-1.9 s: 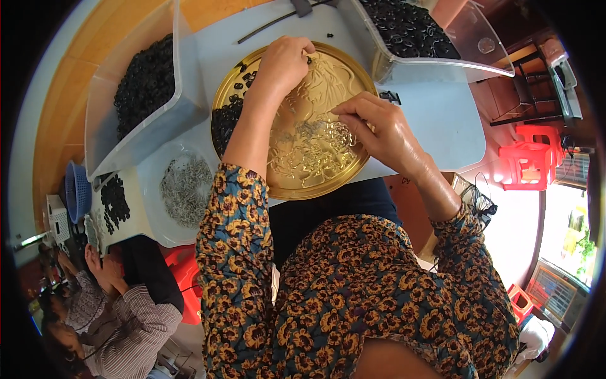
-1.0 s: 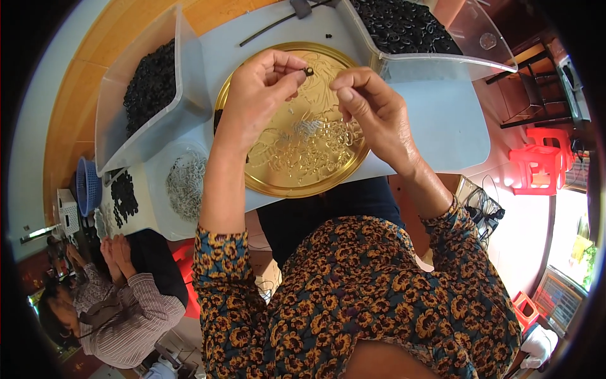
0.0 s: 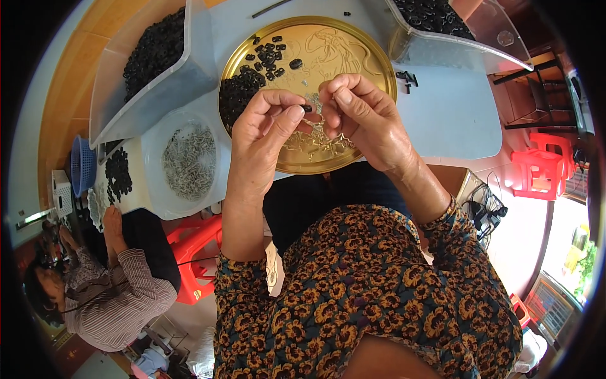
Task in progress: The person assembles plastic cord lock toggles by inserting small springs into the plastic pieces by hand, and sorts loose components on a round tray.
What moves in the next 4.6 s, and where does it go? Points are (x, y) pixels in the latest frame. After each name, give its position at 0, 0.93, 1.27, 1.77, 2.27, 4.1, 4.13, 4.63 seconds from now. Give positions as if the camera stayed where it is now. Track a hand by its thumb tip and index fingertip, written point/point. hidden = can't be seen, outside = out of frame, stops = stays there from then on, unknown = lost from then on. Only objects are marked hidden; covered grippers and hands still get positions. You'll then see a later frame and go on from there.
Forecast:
small black plastic toggle plunger: (306, 108) (306, 120) (307, 121) (309, 119) (311, 116) (317, 125) (315, 125) (293, 133)
tiny metal spring: (321, 96) (311, 112) (311, 113) (314, 114) (315, 112) (318, 120) (316, 120) hidden
left hand: (299, 107)/(300, 98) (304, 129)/(298, 113) (305, 127)/(298, 114) unknown
right hand: (345, 90)/(327, 88) (322, 107)/(315, 95) (323, 111)/(317, 99) (326, 113)/(321, 99) (323, 116)/(322, 108) (325, 127)/(321, 111) (324, 126)/(319, 111) (310, 58)/(307, 52)

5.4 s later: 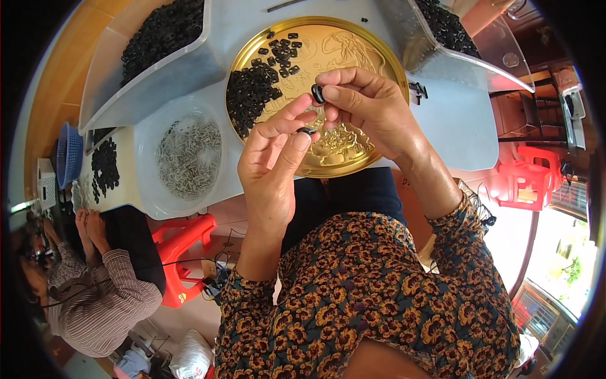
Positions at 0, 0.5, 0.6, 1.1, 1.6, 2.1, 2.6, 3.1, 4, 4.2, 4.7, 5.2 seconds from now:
small black plastic toggle plunger: (306, 131) (301, 132) (303, 133) (302, 127) (308, 123) (308, 126) (309, 126) (305, 126) (299, 140) (296, 138) hidden hidden
black oval toggle shell: (318, 94) (319, 100) (319, 104) (323, 111) (316, 112) (315, 115) (312, 118) (308, 121) (301, 140) (297, 138) hidden hidden
left hand: (303, 137)/(300, 120) (296, 140)/(295, 118) (298, 142)/(294, 121) (296, 134)/(292, 118) (301, 129)/(297, 117) (302, 130)/(297, 121) (303, 130)/(297, 122) (303, 132)/(297, 124) (303, 146)/(309, 130) (301, 144)/(305, 129) (299, 151)/(294, 125) (298, 145)/(300, 133)
right hand: (331, 89)/(319, 82) (330, 104)/(321, 90) (330, 108)/(321, 93) (333, 115)/(324, 99) (329, 116)/(322, 101) (327, 119)/(322, 104) (323, 121)/(318, 108) (320, 123)/(316, 113) (316, 136)/(301, 105) (313, 137)/(298, 106) (462, 19)/outside (311, 54)/(299, 38)

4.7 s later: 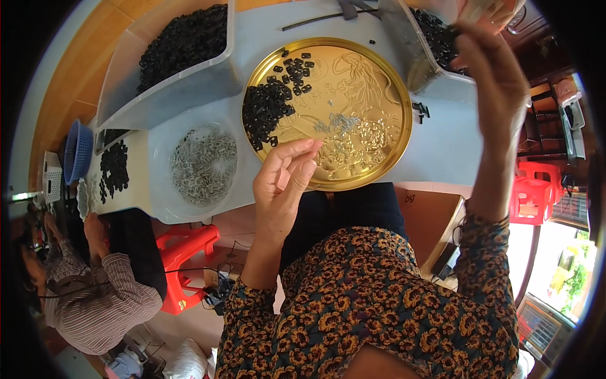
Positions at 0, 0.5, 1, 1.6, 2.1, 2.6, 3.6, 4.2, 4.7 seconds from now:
pile of black plastic toggle plungers: (269, 103) (269, 103) (282, 99) (284, 100) (275, 111) (279, 108) (281, 110) (281, 110) (272, 116)
left hand: (312, 166)/(308, 141) (310, 160)/(313, 149) (338, 197)/(328, 155) (344, 199)/(338, 155) (346, 199)/(340, 156) (343, 199)/(343, 166) (323, 192)/(318, 179) (315, 168)/(303, 148) (325, 190)/(317, 169)
right hand: (466, 45)/(462, 24) (327, 75)/(317, 59) (302, 56)/(300, 45) (298, 65)/(290, 67) (281, 77)/(276, 64) (279, 90)/(284, 55) (332, 89)/(334, 89) (340, 120)/(333, 97) (273, 140)/(262, 93)

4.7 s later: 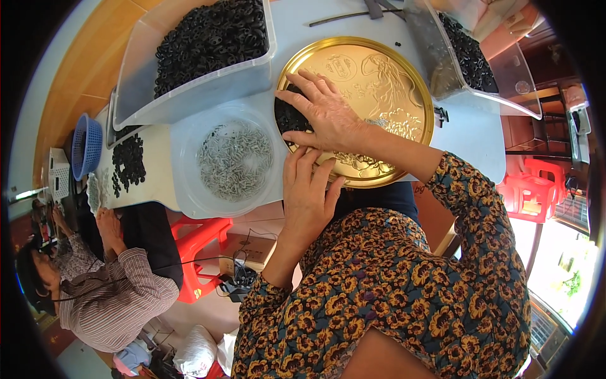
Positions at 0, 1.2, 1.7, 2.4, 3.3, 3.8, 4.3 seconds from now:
pile of black plastic toggle plungers: (291, 113) (299, 108) (294, 112) (315, 99) (309, 98) (303, 98) (300, 106)
left hand: (339, 180)/(331, 161) (342, 182)/(336, 163) (342, 183)/(335, 165) (336, 162)/(330, 149) (341, 141)/(334, 133) (344, 132)/(337, 123) (351, 151)/(346, 139)
right hand: (289, 134)/(279, 91) (304, 119)/(294, 101) (298, 106)/(310, 96) (335, 63)/(338, 59) (346, 78)/(346, 76) (331, 85)/(328, 83) (366, 76)/(359, 68)

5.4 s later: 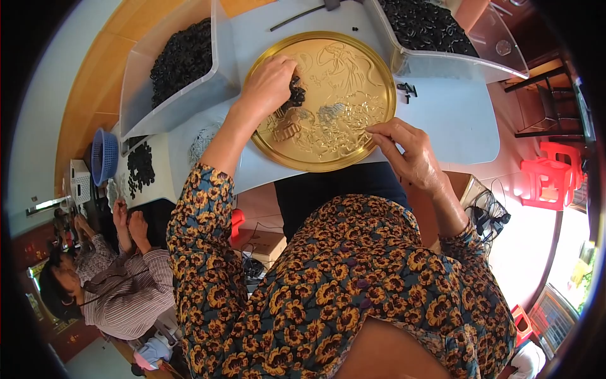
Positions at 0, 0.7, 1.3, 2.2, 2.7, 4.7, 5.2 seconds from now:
pile of black plastic toggle plungers: (294, 95) (284, 90) (274, 88) stops
left hand: (281, 74)/(292, 64) (289, 93)/(292, 82) (305, 105)/(304, 99) (313, 95)/(308, 97) (330, 102)/(328, 103) (337, 145)/(333, 141) (300, 127)/(302, 109)

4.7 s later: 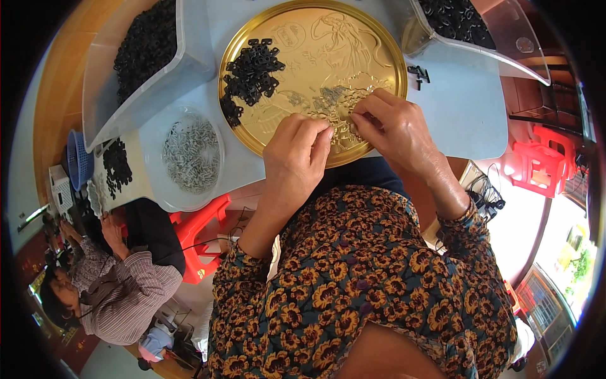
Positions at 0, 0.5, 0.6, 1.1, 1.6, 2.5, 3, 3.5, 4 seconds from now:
left hand: (329, 132)/(324, 128) (286, 112)/(287, 92) (285, 109)/(287, 89) (298, 126)/(308, 111) (306, 111)/(324, 98) (318, 124)/(336, 106) (303, 123)/(318, 110) (291, 134)/(296, 122) (298, 132)/(303, 121)
right hand: (359, 117)/(364, 112) (373, 129)/(377, 121) (379, 132)/(382, 124) (380, 130)/(385, 122) (378, 130)/(384, 122) (377, 132)/(381, 122) (391, 111)/(395, 106) (361, 101)/(358, 93) (360, 101)/(346, 89)

